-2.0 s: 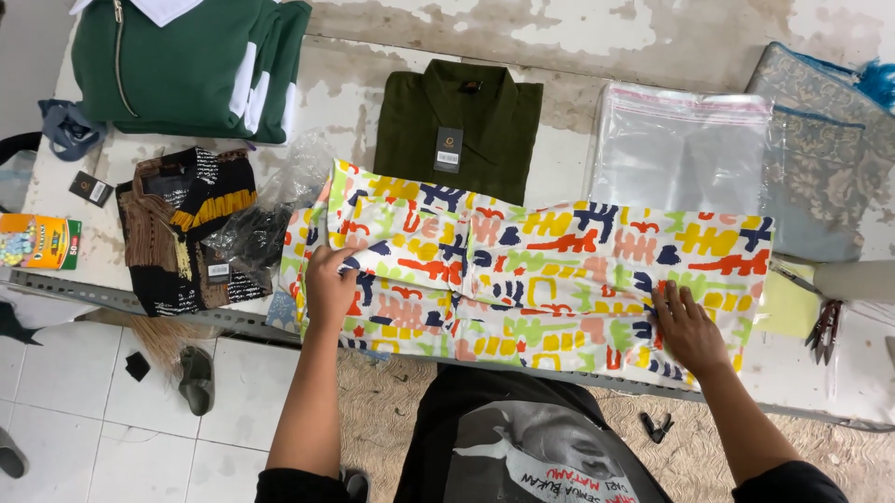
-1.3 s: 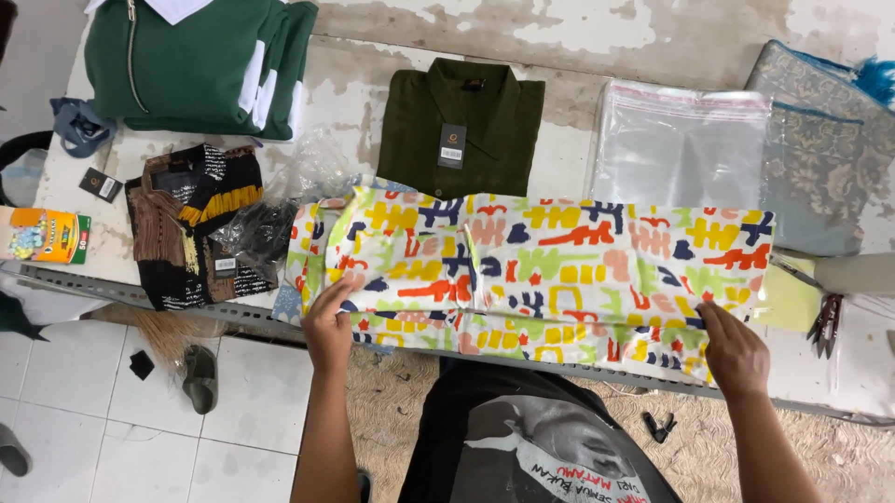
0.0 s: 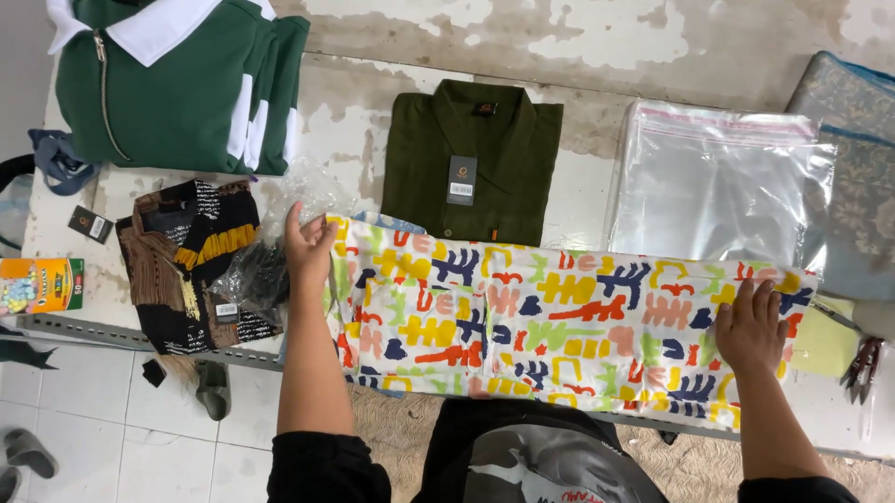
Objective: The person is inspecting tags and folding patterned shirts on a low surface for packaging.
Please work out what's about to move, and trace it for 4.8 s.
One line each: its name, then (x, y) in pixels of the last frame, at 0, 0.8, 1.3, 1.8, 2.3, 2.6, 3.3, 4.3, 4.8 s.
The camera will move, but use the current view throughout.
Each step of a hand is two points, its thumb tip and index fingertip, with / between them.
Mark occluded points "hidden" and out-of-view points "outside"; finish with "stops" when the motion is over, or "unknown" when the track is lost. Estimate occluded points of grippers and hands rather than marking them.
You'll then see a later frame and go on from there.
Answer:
white shirt with colorful abstract print: (559, 321) (546, 319) (538, 330) (535, 324) (542, 328) (545, 333) (537, 322) (522, 331) (533, 327)
left hand: (332, 226)/(298, 204) (322, 206)/(324, 203) (416, 288)/(403, 253) (411, 367)/(404, 345) (368, 354)/(376, 346) (356, 285)/(365, 271) (416, 323)/(416, 302) (398, 306)/(393, 313) (393, 389)/(391, 378)
right hand: (728, 303)/(751, 280) (740, 288)/(765, 263) (688, 337)/(726, 303) (699, 403)/(699, 391) (750, 401)/(738, 385) (794, 338)/(775, 314) (698, 340)/(697, 336) (705, 350)/(710, 356) (687, 432)/(674, 415)

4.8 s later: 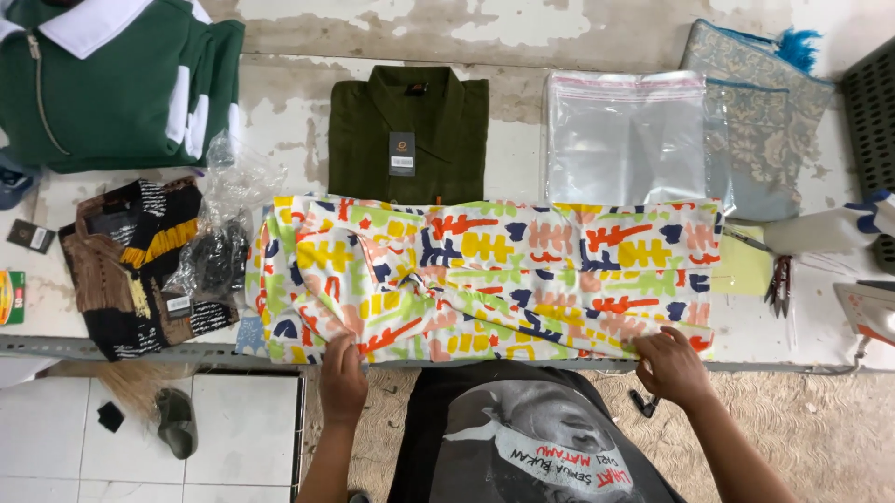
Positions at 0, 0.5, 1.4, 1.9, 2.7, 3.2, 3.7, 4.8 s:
white shirt with colorful abstract print: (487, 279) (492, 279) (492, 283) (495, 269) (485, 261) (482, 263) stops
left hand: (356, 351)/(354, 342) (358, 321)/(379, 279) (322, 358)/(325, 319) (284, 245)/(298, 220) (262, 331)/(262, 342) (273, 327)/(273, 331) (384, 326)/(356, 296) (342, 207)/(340, 192)
right hand: (641, 360)/(629, 348) (643, 380)/(639, 363) (704, 326)/(704, 316) (725, 257)/(712, 242) (682, 321)/(716, 318) (686, 319)/(720, 309) (642, 316)/(676, 298) (669, 230)/(680, 230)

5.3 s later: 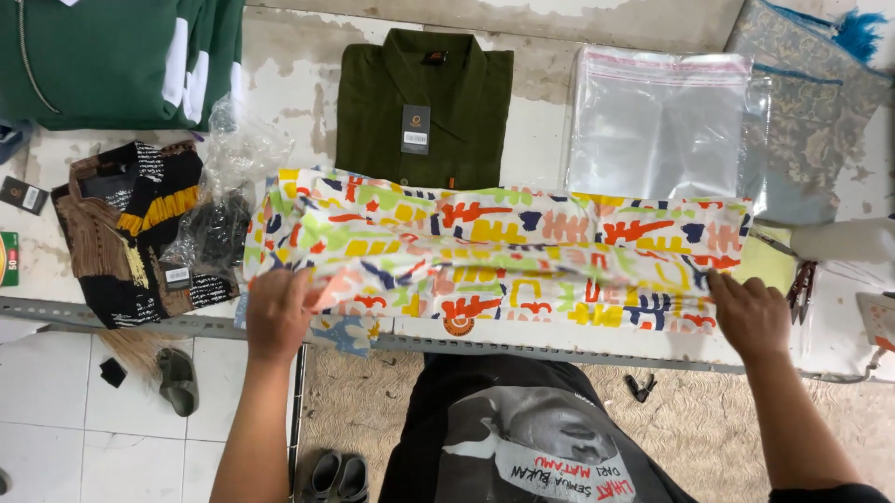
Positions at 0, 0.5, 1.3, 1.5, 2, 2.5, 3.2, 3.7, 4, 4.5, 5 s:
white shirt with colorful abstract print: (501, 254) (503, 257) (504, 258) (504, 262) (495, 264) (467, 262) (473, 258) (475, 256) (479, 263) (495, 274) (491, 273)
left hand: (314, 288)/(305, 270) (271, 329)/(295, 296) (388, 270)/(356, 232) (360, 284)/(329, 250) (310, 329)/(305, 335) (261, 300)/(245, 296) (353, 264)/(346, 231) (360, 263)/(350, 230) (457, 282)/(460, 251) (573, 317)/(576, 285) (569, 277)/(586, 255)
right hand: (724, 293)/(715, 270) (738, 312)/(740, 275) (668, 285)/(705, 267) (666, 289)/(708, 268) (414, 358)/(391, 333) (412, 293)/(411, 294) (416, 282)/(416, 244) (710, 320)/(738, 327) (692, 285)/(723, 295) (723, 328)/(717, 324) (690, 279)/(684, 264)

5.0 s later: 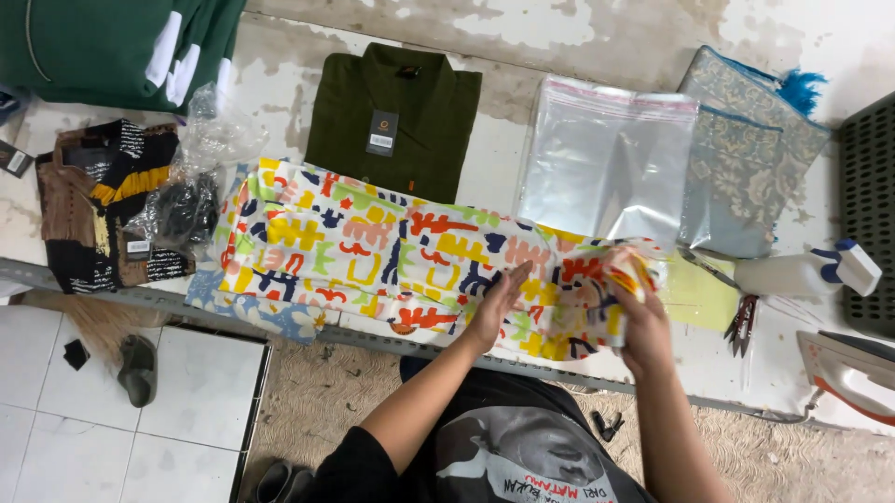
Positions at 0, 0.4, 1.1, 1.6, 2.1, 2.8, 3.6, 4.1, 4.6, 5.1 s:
white shirt with colorful abstract print: (434, 263) (387, 255) (383, 254) (385, 258) (383, 261) (387, 257) (389, 254) (388, 256) (389, 253) (393, 249)
left hand: (506, 273)/(530, 257) (458, 278)/(456, 268) (443, 331)/(459, 297) (403, 324)/(414, 320) (467, 252)/(507, 252) (451, 226)/(430, 221) (450, 237)/(440, 202) (435, 233)/(438, 204) (457, 263)/(448, 253) (464, 274)/(462, 244)
right hand: (614, 280)/(614, 269) (472, 305)/(472, 285) (478, 348)/(486, 311) (487, 352)/(488, 316) (516, 294)/(530, 264) (530, 245)/(540, 224) (470, 276)/(472, 265) (467, 260)/(477, 252) (493, 255)/(502, 236) (518, 278)/(537, 255)

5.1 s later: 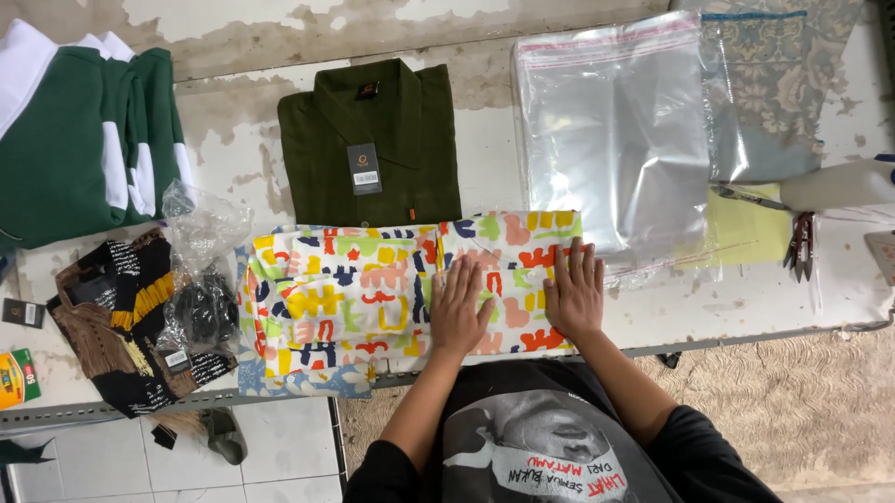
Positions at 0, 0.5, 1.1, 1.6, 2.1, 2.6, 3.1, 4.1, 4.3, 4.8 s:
white shirt with colorful abstract print: (413, 291) (411, 296) (490, 297) (414, 308) (413, 300) (408, 296) (412, 298) (406, 297) (416, 296) (415, 298)
left hand: (493, 297)/(480, 264) (489, 299)/(467, 262) (564, 307)/(542, 263) (339, 297)/(369, 280) (358, 302)/(335, 281) (385, 302)/(363, 269) (371, 261)/(365, 229) (345, 261)/(319, 250) (363, 316)/(325, 303) (350, 335)/(336, 320)
right hand: (548, 278)/(559, 247) (550, 287)/(570, 285) (636, 304)/(635, 279) (375, 351)/(387, 289) (458, 300)/(472, 265) (451, 291)/(475, 252) (457, 265)/(470, 231) (393, 314)/(382, 283) (363, 380)/(359, 344) (356, 366)/(353, 343)

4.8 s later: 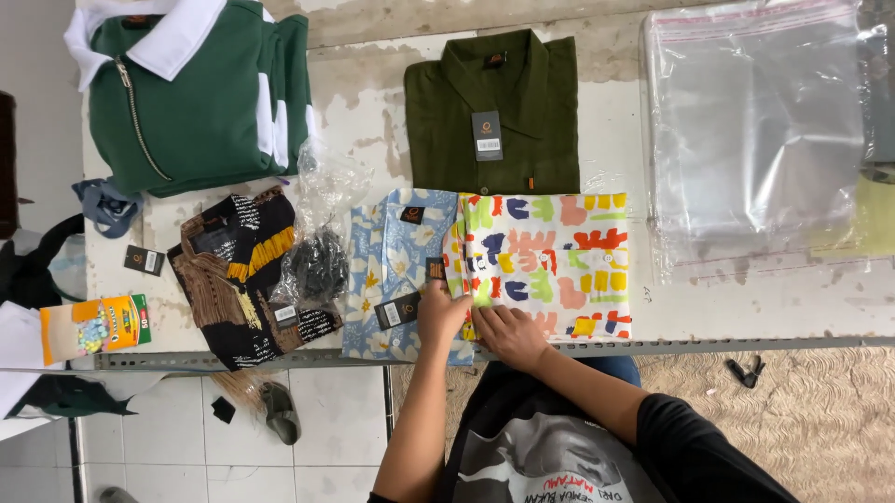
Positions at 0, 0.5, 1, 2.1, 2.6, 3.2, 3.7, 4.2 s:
white shirt with colorful abstract print: (538, 268) (544, 271) (567, 283) (553, 252) (565, 260) (574, 257) (576, 255) (568, 259)
left hand: (470, 302)/(451, 288) (447, 277)/(454, 271) (487, 267)/(502, 256) (514, 320)/(496, 310) (513, 249)/(532, 231) (518, 218)/(519, 223) (521, 229)/(531, 206) (529, 252)/(530, 239)
right hand: (474, 334)/(471, 310) (517, 314)/(500, 298) (611, 339)/(574, 330) (613, 299)/(636, 283) (575, 241)/(596, 213) (545, 242)/(549, 239) (554, 251)/(569, 245) (575, 258)/(575, 244)

